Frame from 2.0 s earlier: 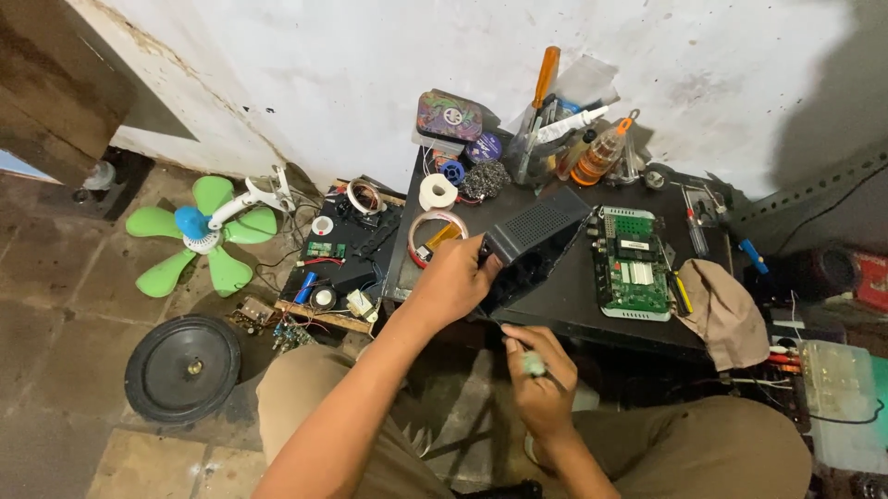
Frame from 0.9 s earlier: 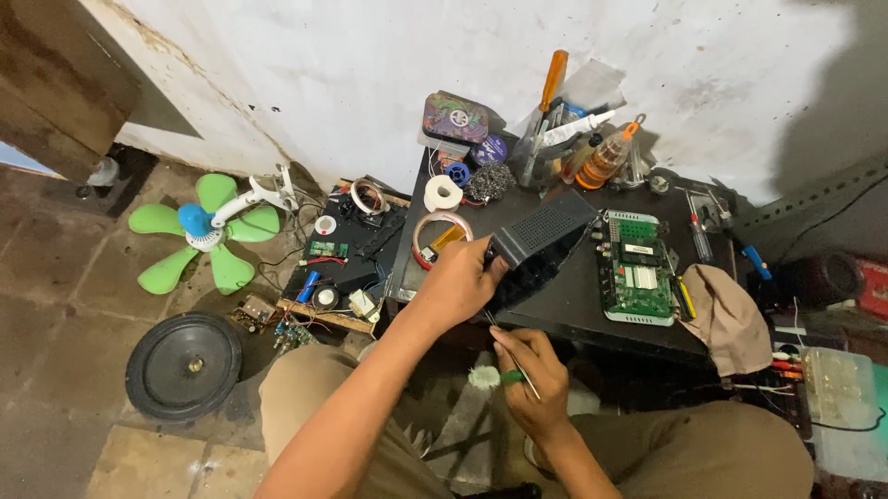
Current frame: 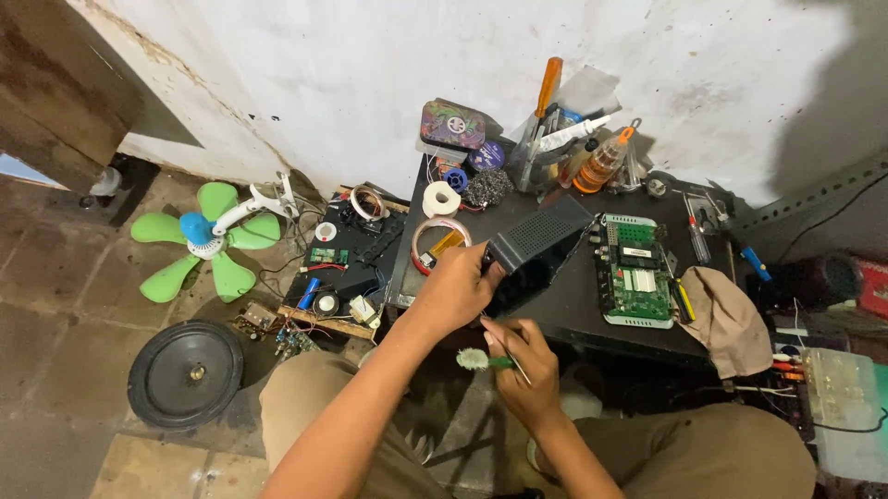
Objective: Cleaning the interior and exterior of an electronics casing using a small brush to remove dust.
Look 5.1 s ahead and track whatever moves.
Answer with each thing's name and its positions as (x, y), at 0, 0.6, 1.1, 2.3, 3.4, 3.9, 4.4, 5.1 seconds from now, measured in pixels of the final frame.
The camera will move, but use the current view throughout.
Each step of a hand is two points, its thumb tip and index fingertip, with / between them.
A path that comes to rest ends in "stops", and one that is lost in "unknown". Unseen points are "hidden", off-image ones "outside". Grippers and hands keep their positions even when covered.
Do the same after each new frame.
black plastic electronics casing: (534, 255) (534, 255) (531, 257) (486, 239) (492, 259) (496, 261) (496, 257) (488, 256)
green toothbrush: (499, 362) (505, 369) (592, 359) (596, 286) (555, 317) (531, 313) (547, 295) (533, 303)
thin metal tweezers: (511, 355) (525, 358) (602, 361) (586, 320) stops
left hand: (499, 264)/(483, 280) (495, 264)/(481, 277) (499, 264)/(508, 263) (454, 213)/(466, 236) (453, 257)/(446, 270) (452, 262)/(449, 257) (473, 256)/(507, 225) (465, 249)/(479, 231)
right hand: (490, 338)/(484, 319) (497, 346)/(490, 325) (564, 339)/(558, 326) (565, 286)/(562, 299) (565, 324)/(550, 361) (537, 317)/(591, 348) (549, 302)/(589, 336) (539, 320)/(570, 352)

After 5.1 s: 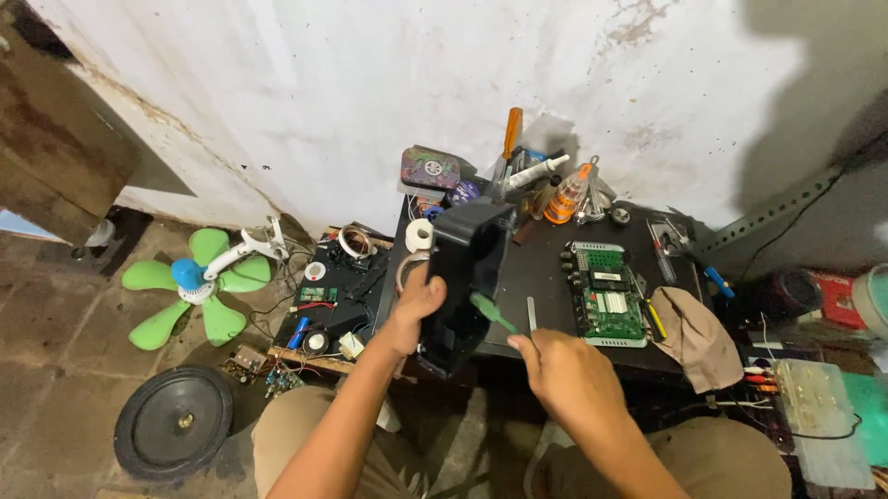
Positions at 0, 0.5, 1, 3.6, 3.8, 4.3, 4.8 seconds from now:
black plastic electronics casing: (465, 286) (456, 279) (450, 274) (464, 286) (467, 290) (458, 283) (449, 279)
green toothbrush: (511, 328) (505, 324) (540, 342) (521, 319) (528, 280) (518, 316) (527, 338)
left hand: (442, 280)/(456, 264) (413, 272)/(418, 271) (424, 303)/(419, 256) (432, 267)/(438, 253) (438, 282)/(451, 262) (424, 282)/(420, 260) (415, 278)/(421, 254)
right hand: (516, 344)/(548, 373) (509, 347)/(528, 343) (548, 361)/(575, 384) (535, 334)/(551, 336) (542, 304)/(544, 282) (527, 341)/(532, 331) (548, 362)/(549, 350)

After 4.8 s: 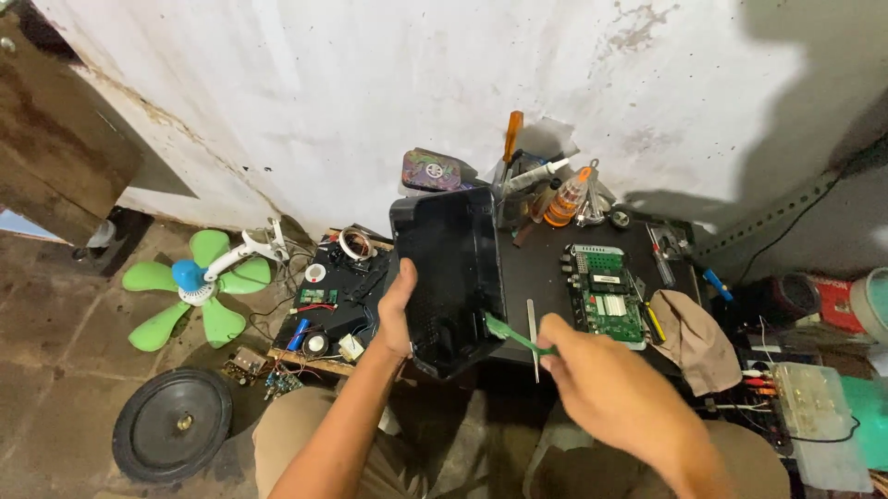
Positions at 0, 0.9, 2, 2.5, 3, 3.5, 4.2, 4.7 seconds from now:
black plastic electronics casing: (450, 283) (446, 283) (447, 280) (450, 288) (476, 282) (484, 301) (475, 274) (478, 267)
green toothbrush: (527, 342) (502, 316) (500, 305) (496, 349) (552, 296) (551, 284) (520, 292) (471, 312)
left hand: (416, 282)/(422, 258) (403, 265)/(449, 244) (397, 270)/(437, 261) (422, 306)/(415, 281) (459, 268)/(468, 246) (449, 275)/(442, 240) (414, 272)/(418, 259) (421, 278)/(422, 262)
right hand: (548, 366)/(550, 354) (508, 345)/(511, 343) (510, 335)/(513, 327) (517, 363)/(511, 357) (534, 307)/(553, 327) (552, 280)/(551, 281) (522, 318)/(522, 302) (494, 330)/(489, 316)

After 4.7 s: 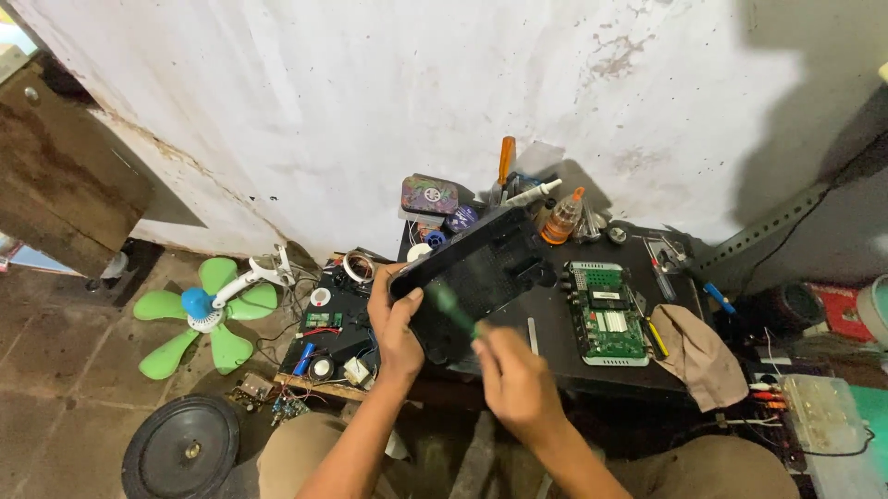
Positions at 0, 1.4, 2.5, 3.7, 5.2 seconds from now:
black plastic electronics casing: (472, 281) (454, 267) (467, 267) (482, 269) (497, 287)
green toothbrush: (468, 326) (470, 344) (456, 365) (481, 352) (525, 316)
left hand: (417, 293)/(418, 277) (395, 288)/(401, 273) (390, 282)/(395, 264) (408, 284)/(411, 264) (460, 292)/(459, 276)
right hand: (491, 343)/(486, 329) (494, 358)/(490, 339) (470, 388)/(473, 391) (492, 376)/(505, 377) (525, 329)/(524, 308)

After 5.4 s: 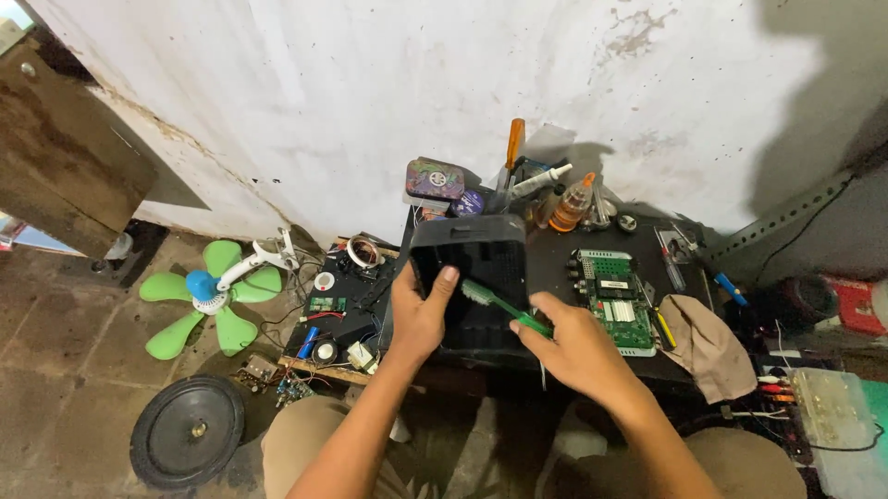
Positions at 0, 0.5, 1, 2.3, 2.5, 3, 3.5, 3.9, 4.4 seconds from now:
black plastic electronics casing: (470, 281) (480, 289) (467, 289) (486, 293) (486, 294) (492, 299) (500, 302) (505, 304) (511, 306)
green toothbrush: (516, 313) (516, 357) (490, 388) (511, 358) (505, 388) (525, 364) (525, 353) (533, 356) (531, 395)
left hand: (455, 266)/(454, 261) (457, 280)/(450, 261) (436, 275)/(439, 265) (464, 287)/(455, 270) (465, 287)/(453, 269) (471, 290)/(467, 277) (479, 290)/(475, 272) (485, 292)/(478, 272) (486, 295)/(475, 278)
right hand: (523, 331)/(531, 320) (528, 378)/(530, 363) (502, 407)/(503, 407) (530, 382)/(527, 372) (525, 396)/(527, 395) (540, 388)/(547, 385) (539, 375)/(544, 374) (552, 377)/(555, 372) (555, 397)/(555, 391)

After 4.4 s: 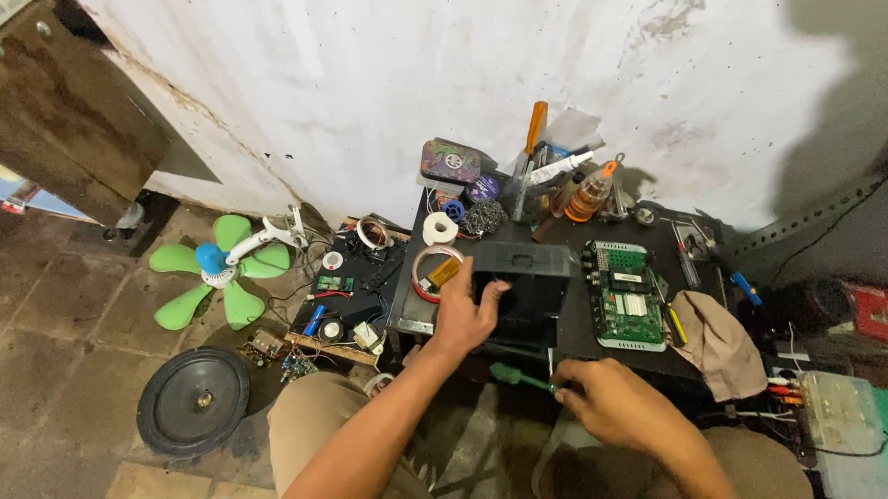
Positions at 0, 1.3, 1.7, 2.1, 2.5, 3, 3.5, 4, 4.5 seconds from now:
black plastic electronics casing: (523, 294) (525, 293) (485, 256) (557, 343) (531, 361) (532, 365) (530, 349) (562, 297) (539, 278)
green toothbrush: (538, 384) (567, 357) (610, 312) (601, 287) (595, 347) (595, 344) (580, 320) (598, 316) (624, 311)
left hand: (499, 282)/(487, 264) (505, 280)/(482, 265) (456, 240)/(466, 248) (516, 344)/(530, 303) (431, 266)/(444, 204) (446, 250)/(444, 205) (511, 325)/(505, 339) (506, 319)/(524, 283) (513, 319)/(525, 275)
right hand: (563, 387)/(563, 381) (587, 380)/(586, 371) (606, 342)/(596, 347) (593, 304)/(558, 324) (556, 370)/(540, 358) (567, 379)/(550, 362) (559, 339)/(539, 340) (572, 321)/(576, 330) (624, 319)/(582, 311)

